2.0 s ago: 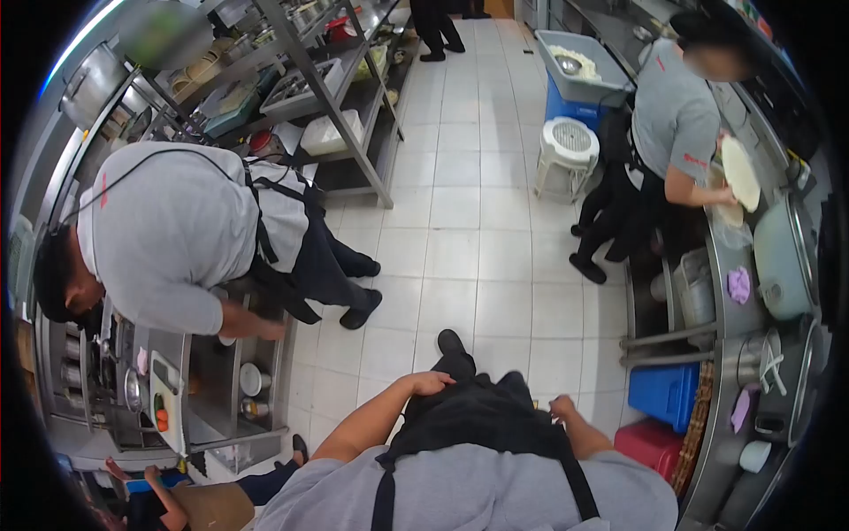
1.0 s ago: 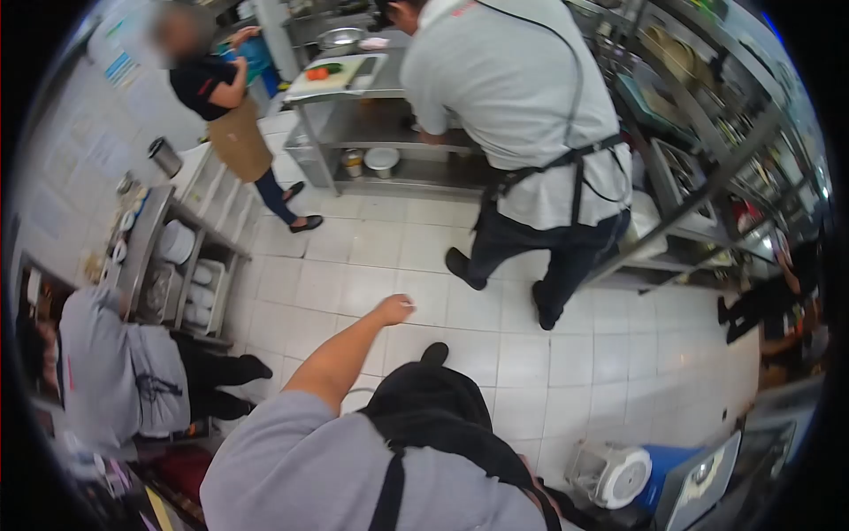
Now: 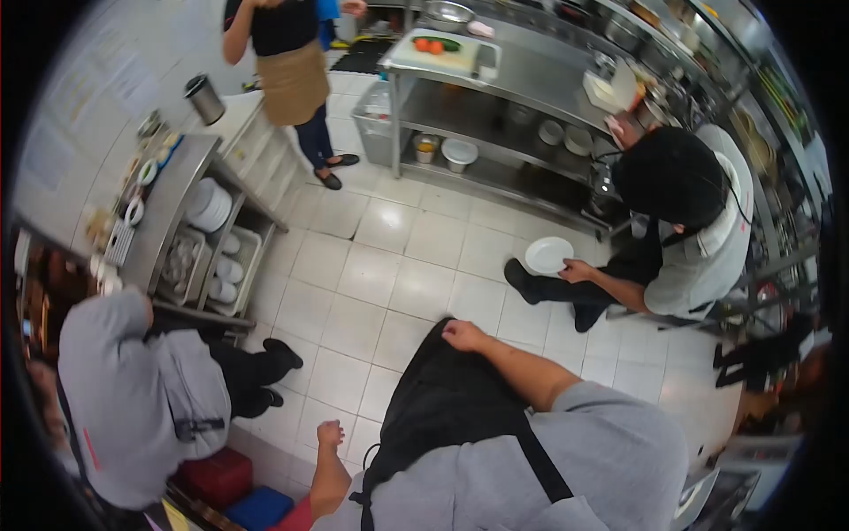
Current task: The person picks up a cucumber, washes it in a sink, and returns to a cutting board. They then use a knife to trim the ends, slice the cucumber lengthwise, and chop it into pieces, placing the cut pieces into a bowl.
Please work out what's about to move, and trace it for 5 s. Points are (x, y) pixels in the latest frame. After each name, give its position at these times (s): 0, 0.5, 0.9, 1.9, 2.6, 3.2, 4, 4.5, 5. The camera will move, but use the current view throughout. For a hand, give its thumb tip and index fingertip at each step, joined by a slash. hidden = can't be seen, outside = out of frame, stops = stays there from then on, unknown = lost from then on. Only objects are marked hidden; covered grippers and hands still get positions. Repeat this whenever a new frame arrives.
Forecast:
red tomato: (422, 44) (422, 44) (422, 44) (422, 44) (422, 44) (422, 44) (420, 28) (433, 32) (439, 30)
red tomato: (435, 48) (435, 48) (435, 48) (435, 48) (435, 49) (435, 49) (455, 37) stops
left hand: (337, 418)/(339, 422) (326, 305)/(325, 309) (312, 271)/(311, 276) (303, 187)/(302, 192) (327, 112)/(327, 118) (410, 35)/(415, 25) (422, 19)/(423, 16) (438, 26)/(436, 22) (443, 26)/(441, 22)
right hand: (443, 334)/(444, 331) (490, 302)/(493, 301) (437, 225)/(441, 231) (405, 149)/(404, 154) (415, 39)/(423, 28) (425, 42)/(432, 34) (450, 31)/(454, 26) (449, 30)/(459, 22) (450, 30)/(451, 27)

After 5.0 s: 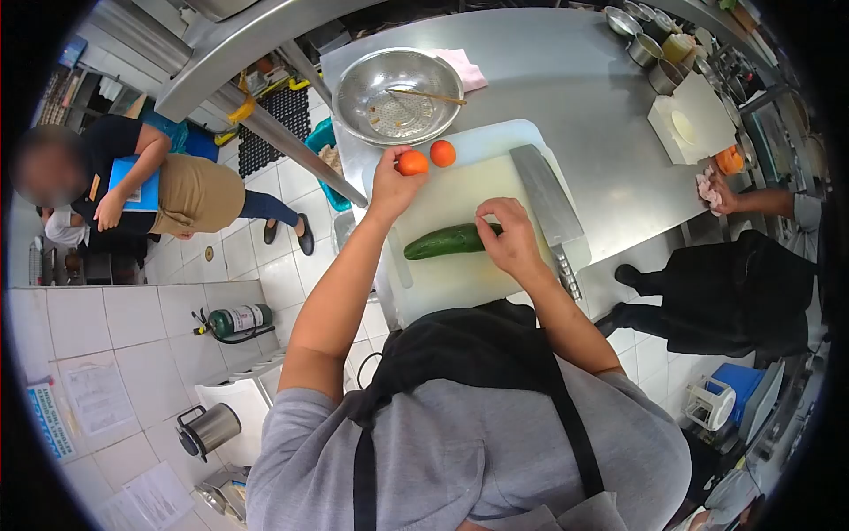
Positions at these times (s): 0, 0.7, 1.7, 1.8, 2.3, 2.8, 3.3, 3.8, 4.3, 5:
green cucumber / cucumber half: (452, 240) (456, 241) (440, 255) (437, 258) (445, 251) (449, 244) (451, 240) (461, 250) (458, 257) (450, 259)
large kitchen knife: (550, 210) (550, 210) (561, 210) (557, 216) (520, 255) (518, 252) (514, 249) (517, 243) (517, 243) (477, 248)
left hand: (428, 172)/(409, 150) (418, 207)/(394, 177) (430, 280)/(427, 242) (423, 284)/(421, 248) (425, 261)/(445, 245) (438, 272)/(445, 247) (445, 267)/(447, 236) (465, 276)/(462, 241) (455, 281)/(461, 257) (447, 290)/(449, 266)
right hand: (481, 221)/(483, 216) (484, 258)/(492, 226) (566, 251)/(570, 228) (568, 257)/(573, 244) (539, 296)/(546, 288) (541, 296)/(546, 287) (535, 287)/(541, 281) (539, 280)/(546, 277) (538, 280)/(545, 277) (503, 290)/(509, 277)

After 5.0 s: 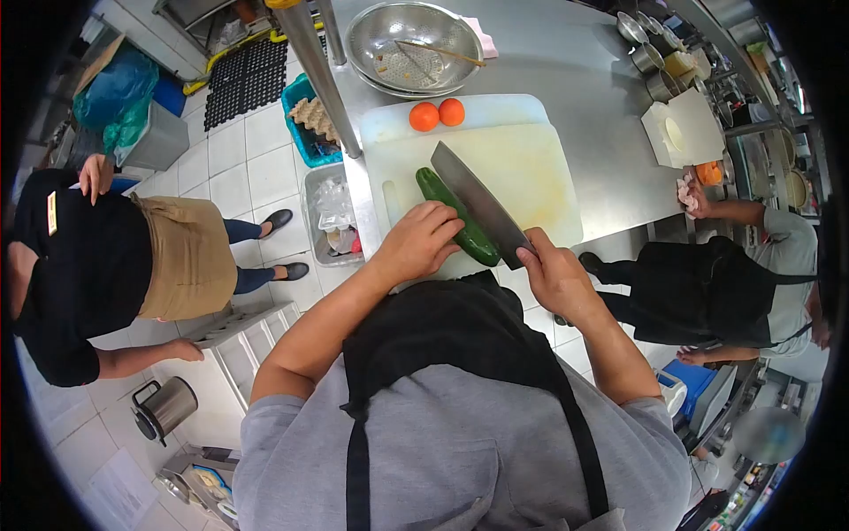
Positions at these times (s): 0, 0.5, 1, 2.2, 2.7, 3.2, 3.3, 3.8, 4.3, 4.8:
green cucumber / cucumber half: (458, 219) (456, 222) (453, 216) (459, 218) (459, 215) (463, 228) (460, 226) (451, 245) (452, 247) (447, 239)
large kitchen knife: (484, 211) (471, 212) (466, 201) (469, 209) (481, 221) (479, 227) (483, 228) (542, 209) (549, 186) (541, 183)
left hand: (454, 251)/(462, 225) (453, 238)/(448, 210) (453, 232)/(446, 202) (453, 228)/(448, 208) (455, 231)/(451, 210) (455, 236)/(452, 215) (453, 240)/(450, 218) (445, 273)/(435, 220) (452, 277)/(457, 225) (458, 277)/(452, 234)
right hand: (522, 254)/(527, 242) (512, 250)/(518, 241) (506, 234)/(517, 229) (510, 245)/(520, 240) (515, 262)/(524, 257) (514, 271)/(523, 266) (518, 270)/(528, 266) (571, 243)/(577, 238) (574, 210)/(575, 210) (566, 204)/(571, 202)

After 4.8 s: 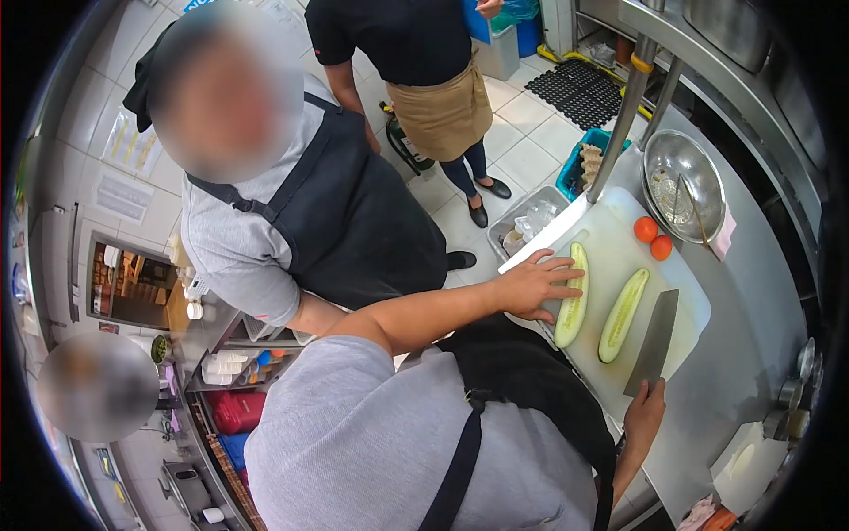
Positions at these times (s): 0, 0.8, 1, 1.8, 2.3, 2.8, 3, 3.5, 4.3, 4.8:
green cucumber / cucumber half: (574, 295) (577, 294) (581, 302) (589, 308) (620, 321) (615, 325) (610, 317) (623, 322) stops
cucumber half: (622, 315) (622, 315) (622, 315) (622, 315) (622, 315) (622, 315) (622, 315) (630, 331) hidden hidden
left hand: (548, 323)/(581, 295) (559, 309)/(583, 298) (564, 307)/(583, 298) (573, 309)/(599, 302) (608, 305)/(618, 311) (608, 338)/(642, 331) (592, 315)/(639, 321) (610, 335)/(633, 306) stops

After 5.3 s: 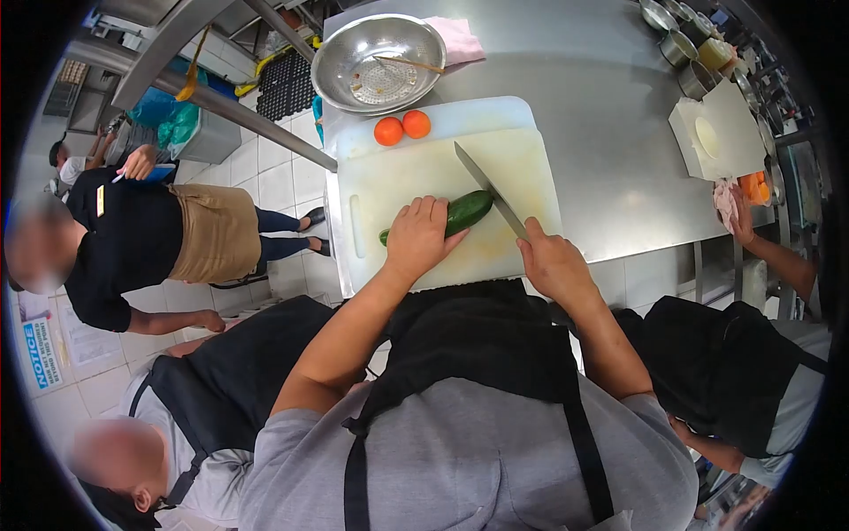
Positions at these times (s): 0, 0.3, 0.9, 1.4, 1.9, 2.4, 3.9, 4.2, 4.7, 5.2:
green cucumber / cucumber half: (450, 218) (450, 217) (450, 217) (402, 177) (427, 196) (454, 218) (441, 222) (412, 201) (372, 195) (372, 195)
large kitchen knife: (496, 195) (495, 193) (499, 192) (502, 195) (503, 194) (504, 195) (529, 206) stops
left hand: (461, 231)/(445, 207) (461, 229)/(444, 203) (465, 233)/(447, 201) (413, 193)/(392, 165) (436, 213)/(423, 177) (467, 239)/(448, 207) (445, 243)/(421, 228) (417, 220)/(393, 202) (427, 227)/(399, 203) (432, 236)/(431, 211)
right hand: (523, 242)/(534, 238) (524, 240)/(535, 235) (527, 235)/(538, 231) (528, 239)/(538, 235) (528, 236)/(538, 232) (530, 238)/(540, 234) (557, 254)/(564, 247) (552, 248)/(559, 244) stops

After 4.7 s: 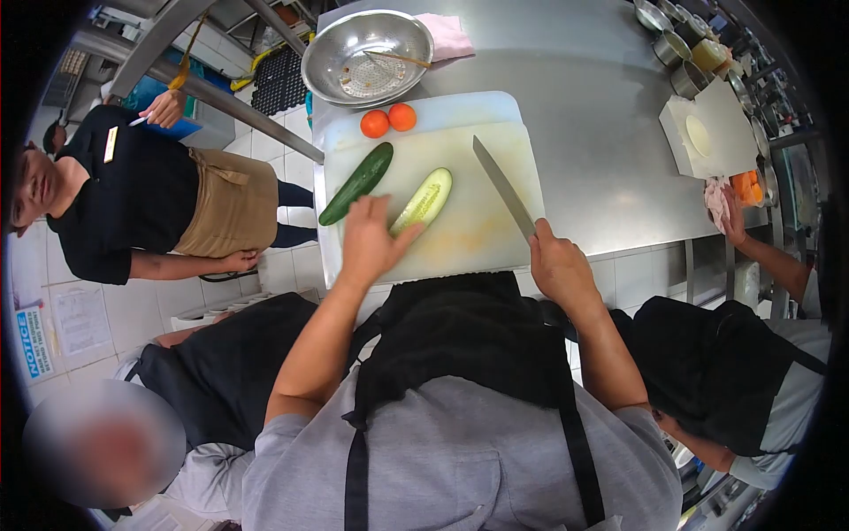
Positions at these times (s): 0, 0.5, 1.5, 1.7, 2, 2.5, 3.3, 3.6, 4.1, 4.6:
cucumber half: (419, 210) (431, 210) (432, 229) (443, 231) (446, 233) (447, 231) (444, 240) (444, 239) (431, 227) (429, 227)
large kitchen knife: (509, 194) (509, 194) (510, 255) (517, 250) (494, 233) (480, 227) (460, 220) (468, 232) (446, 204) (451, 212)
left hand: (409, 218)/(382, 194) (415, 228)/(413, 202) (409, 213)/(413, 191) (420, 210)/(425, 193) (432, 222)/(431, 205) (441, 223)/(442, 205) (432, 224)/(432, 210) (432, 222)/(433, 210) (432, 218)/(431, 207) (419, 214)/(420, 206)
right hand: (535, 241)/(542, 238) (534, 242)/(540, 236) (547, 292)/(556, 289) (546, 294)/(555, 290) (527, 278)/(535, 270) (512, 271)/(526, 267) (496, 262)/(511, 264) (500, 278)/(515, 277) (476, 247)/(490, 249) (483, 253)/(501, 254)

